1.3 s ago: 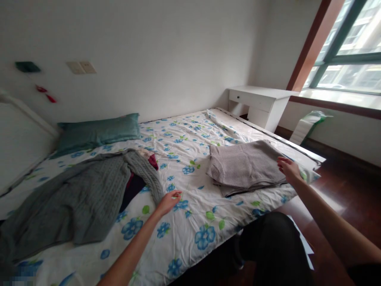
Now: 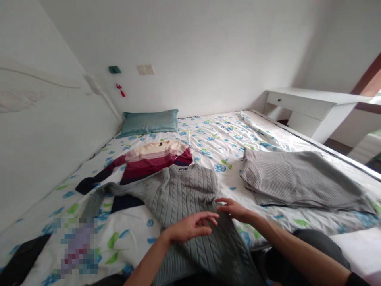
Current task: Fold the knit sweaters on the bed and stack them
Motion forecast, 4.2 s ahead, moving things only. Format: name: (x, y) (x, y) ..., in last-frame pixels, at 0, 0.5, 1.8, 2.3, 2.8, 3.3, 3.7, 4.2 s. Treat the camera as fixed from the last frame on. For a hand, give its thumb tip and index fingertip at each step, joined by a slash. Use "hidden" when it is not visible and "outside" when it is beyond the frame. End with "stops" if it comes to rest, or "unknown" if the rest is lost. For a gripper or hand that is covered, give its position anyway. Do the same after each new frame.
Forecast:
grey cable-knit sweater: (188, 207) (195, 226) (197, 240) (197, 238) (200, 206) (204, 213) stops
left hand: (214, 238)/(221, 220) (180, 203)/(182, 195) (161, 185)/(159, 189) (162, 206)/(159, 204) (155, 173)/(149, 165) unknown
right hand: (215, 205)/(214, 202) (226, 232)/(229, 233) unknown

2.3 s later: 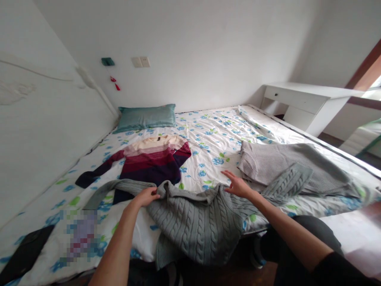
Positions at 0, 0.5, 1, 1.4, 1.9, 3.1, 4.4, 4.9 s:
grey cable-knit sweater: (196, 222) (199, 194) (202, 201) (204, 200) (201, 202) (198, 195) hidden (199, 194)
left hand: (162, 196)/(159, 194) (154, 166)/(148, 158) unknown
right hand: (227, 189)/(222, 174) (230, 157)/(230, 153) (240, 188)/(241, 182) (240, 187)/(240, 183) (235, 177)/(234, 171) unknown

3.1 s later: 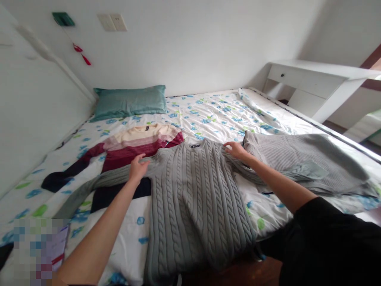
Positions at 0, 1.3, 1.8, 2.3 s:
left hand: (151, 160)/(145, 155) (174, 216)/(177, 208) (174, 214)/(178, 207) (174, 213)/(178, 205)

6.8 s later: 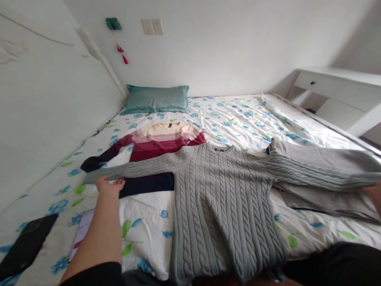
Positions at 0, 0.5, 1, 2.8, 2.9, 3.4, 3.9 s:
left hand: (113, 174)/(116, 174) (117, 174)/(115, 173) (144, 122)/(140, 115) (183, 203)/(178, 193) (183, 195)/(178, 186) (184, 181)/(179, 173) (186, 187)/(182, 178)
right hand: (333, 154)/(348, 166) (196, 178)/(192, 164) (250, 197)/(242, 193) (266, 184)/(270, 188) (263, 179)/(266, 182) (246, 159)/(248, 156) unknown

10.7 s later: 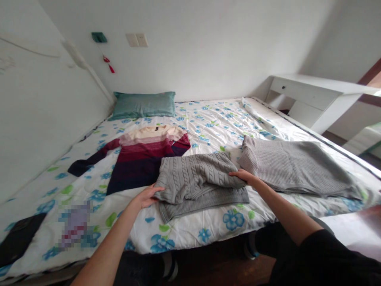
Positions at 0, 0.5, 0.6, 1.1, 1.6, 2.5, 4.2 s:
left hand: (167, 189)/(165, 185) (178, 188)/(179, 182) (183, 187)/(182, 182) (180, 192)/(178, 190) (166, 182)/(159, 183) (205, 207)/(209, 197) (178, 189)/(176, 177)
right hand: (226, 174)/(229, 175) (219, 176)/(221, 171) (218, 177)/(219, 169) (229, 187)/(230, 183) (237, 186)/(239, 183) (232, 176)/(235, 171) (227, 171)/(228, 162)

